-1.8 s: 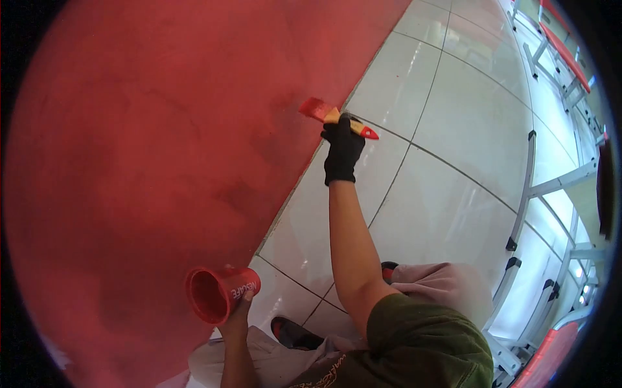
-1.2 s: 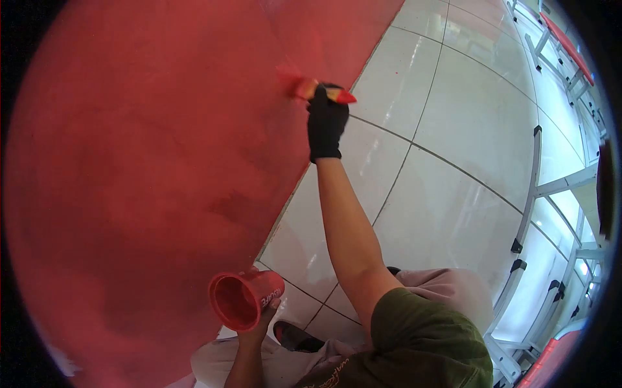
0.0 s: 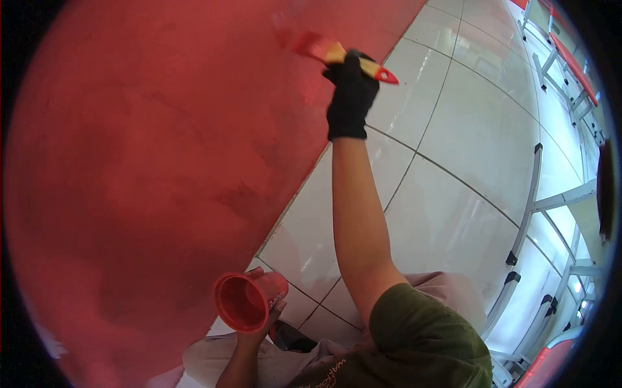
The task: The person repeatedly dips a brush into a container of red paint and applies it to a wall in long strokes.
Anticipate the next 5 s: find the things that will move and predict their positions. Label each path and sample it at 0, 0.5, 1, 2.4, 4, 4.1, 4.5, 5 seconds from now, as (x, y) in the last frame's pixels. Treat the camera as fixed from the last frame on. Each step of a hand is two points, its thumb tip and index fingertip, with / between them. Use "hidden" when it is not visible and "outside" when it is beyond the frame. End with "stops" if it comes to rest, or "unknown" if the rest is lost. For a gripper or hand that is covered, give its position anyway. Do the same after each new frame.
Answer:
red and yellow paintbrush: (336, 55) (324, 41) (326, 99) outside (335, 16) (350, 86) (344, 78) (335, 32)
left hand: (285, 305)/(250, 276) (286, 306)/(251, 276) (286, 309)/(250, 278) (286, 309)/(251, 278) (288, 313)/(251, 281) (288, 315)/(250, 283) stops
right hand: (351, 61)/(345, 63) (340, 41)/(335, 42) (331, 93)/(327, 97) outside/(320, 3) (342, 22)/(339, 23) (349, 85)/(350, 86) (357, 79)/(352, 80) (347, 32)/(342, 34)

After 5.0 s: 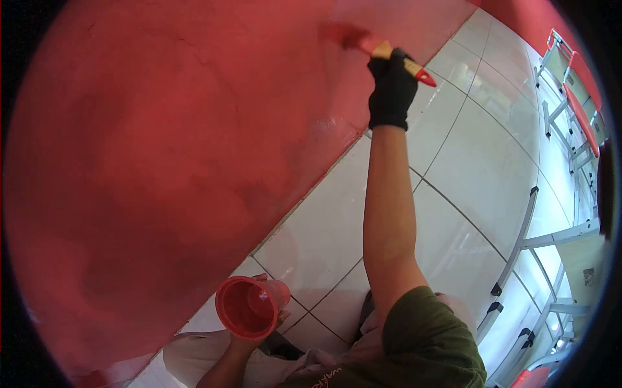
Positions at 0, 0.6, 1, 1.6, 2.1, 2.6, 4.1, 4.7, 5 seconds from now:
red and yellow paintbrush: (385, 53) (370, 78) (358, 157) (355, 128) (361, 52) (352, 68) (366, 55) (357, 96) (225, 232)
red Nescafe plastic cup: (252, 307) (250, 312) (250, 313) (247, 316) (246, 317) (246, 316) (246, 324) (248, 304) (239, 296)
left hand: (289, 318)/(257, 280) (292, 325)/(257, 285) (290, 326)/(254, 287) (288, 329)/(252, 289) (286, 331)/(250, 291) (286, 329)/(250, 289) (286, 338)/(249, 297) (273, 326)/(239, 289) (264, 312)/(226, 280)
right hand: (396, 56)/(390, 57) (378, 79)/(374, 80) (362, 146)/(359, 148) (357, 129)/(356, 130) (378, 60)/(367, 59) (352, 77)/(355, 75) (367, 67)/(361, 70) (360, 115)/(362, 100) (220, 220)/(216, 208)

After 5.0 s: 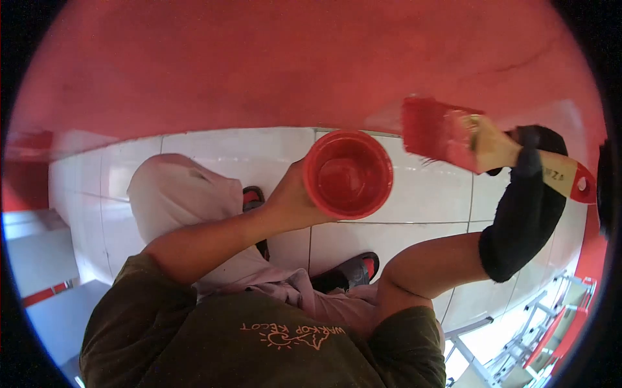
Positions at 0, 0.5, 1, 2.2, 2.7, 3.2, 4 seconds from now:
red and yellow paintbrush: (496, 149) (371, 145) (355, 141) (463, 96) (512, 160) (504, 153) (526, 155)
red Nescafe plastic cup: (348, 176) (343, 163) (340, 160) (308, 148) (324, 160) (336, 173) (340, 174)
left hand: (358, 216)/(351, 147) (353, 202)/(340, 134) (352, 196)/(338, 129) (340, 185)/(326, 133) (351, 198)/(342, 151) (361, 209)/(353, 160) (364, 213)/(359, 162)
right hand: (524, 151)/(523, 136) (401, 137)/(415, 113) (399, 127)/(408, 111) (495, 99)/(475, 91) (523, 172)/(517, 164) (511, 164)/(506, 155) (538, 158)/(533, 154)

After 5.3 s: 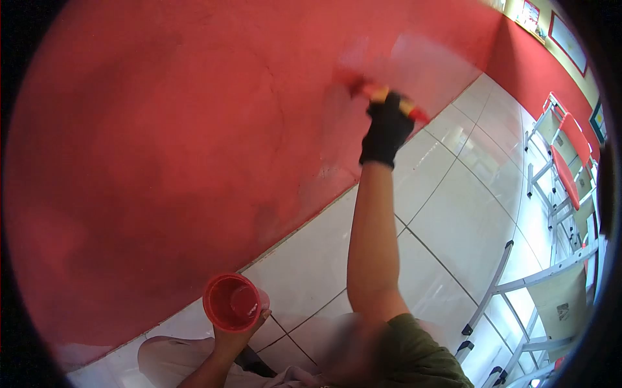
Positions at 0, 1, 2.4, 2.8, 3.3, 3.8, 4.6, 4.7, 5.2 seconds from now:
red and yellow paintbrush: (382, 96) (382, 137) (420, 87) (401, 107) (423, 26) (354, 155) (348, 136) (365, 101) (334, 197)
right hand: (397, 95)/(390, 94) (382, 133)/(384, 133) (409, 89)/(420, 88) (384, 109)/(402, 109) (409, 29)/(418, 29) (358, 149)/(360, 149) (361, 130)/(356, 130) (371, 108)/(368, 107) (342, 191)/(339, 194)

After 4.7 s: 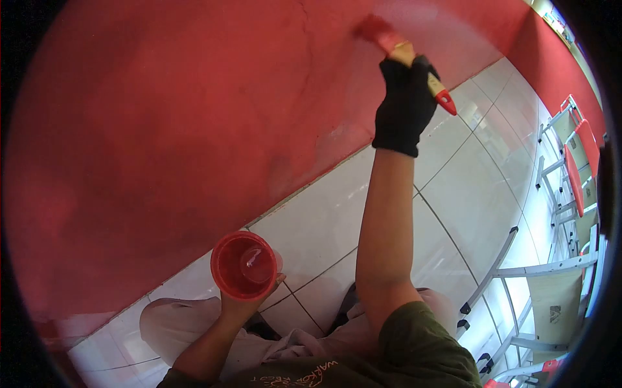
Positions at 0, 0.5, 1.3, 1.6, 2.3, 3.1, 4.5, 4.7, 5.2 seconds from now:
red and yellow paintbrush: (404, 55) (354, 153) (422, 33) (364, 139) (367, 123) (263, 198) (235, 215) (259, 186) (225, 194)
red Nescafe plastic cup: (246, 266) (245, 268) (243, 266) (242, 268) (245, 265) (244, 240) (238, 236) (228, 237) (205, 249)
left hand: (283, 280)/(252, 244) (282, 283)/(249, 246) (281, 281)/(247, 243) (279, 283)/(248, 248) (277, 283)/(241, 245) (267, 257)/(232, 222) (258, 255)/(226, 223) (249, 252)/(215, 221) (241, 252)/(215, 228)
right hand: (411, 63)/(407, 62) (363, 148)/(359, 150) (411, 38)/(413, 42) (366, 138)/(364, 139) (357, 126)/(362, 127) (274, 184)/(265, 174) (231, 213)/(232, 202) (254, 164)/(255, 157) (230, 171)/(226, 177)

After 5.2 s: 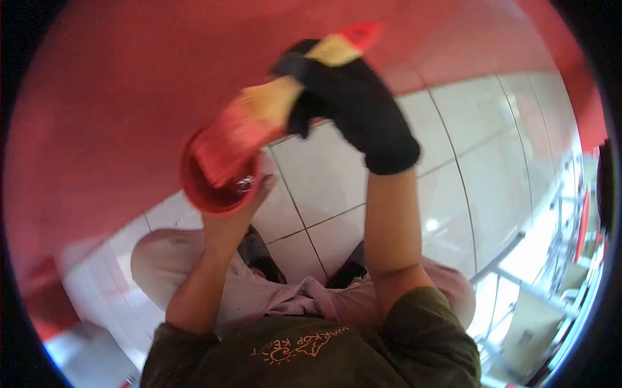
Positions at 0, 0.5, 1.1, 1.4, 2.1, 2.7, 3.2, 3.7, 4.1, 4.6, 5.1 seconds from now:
red and yellow paintbrush: (277, 100) (281, 93) (381, 114) (379, 134) (377, 112) (387, 109) (373, 122) (364, 110) (359, 134) (383, 106) (406, 96)
red Nescafe plastic cup: (222, 175) (219, 170) (235, 173) (243, 175) (251, 173) stops
left hand: (270, 182)/(240, 146) (250, 174)/(220, 148) (266, 179)/(237, 150) (275, 183)/(248, 150) (279, 184)/(256, 149) (283, 185)/(259, 151) stops
right hand: (298, 65)/(283, 74) (292, 67)/(279, 84) (403, 122)/(388, 109) (387, 138)/(382, 132) (380, 116)/(380, 114) (392, 115)/(391, 109) (375, 126)/(374, 121) (366, 117)/(368, 110) (363, 136)/(365, 133) (392, 118)/(391, 110) (412, 99)/(411, 94)

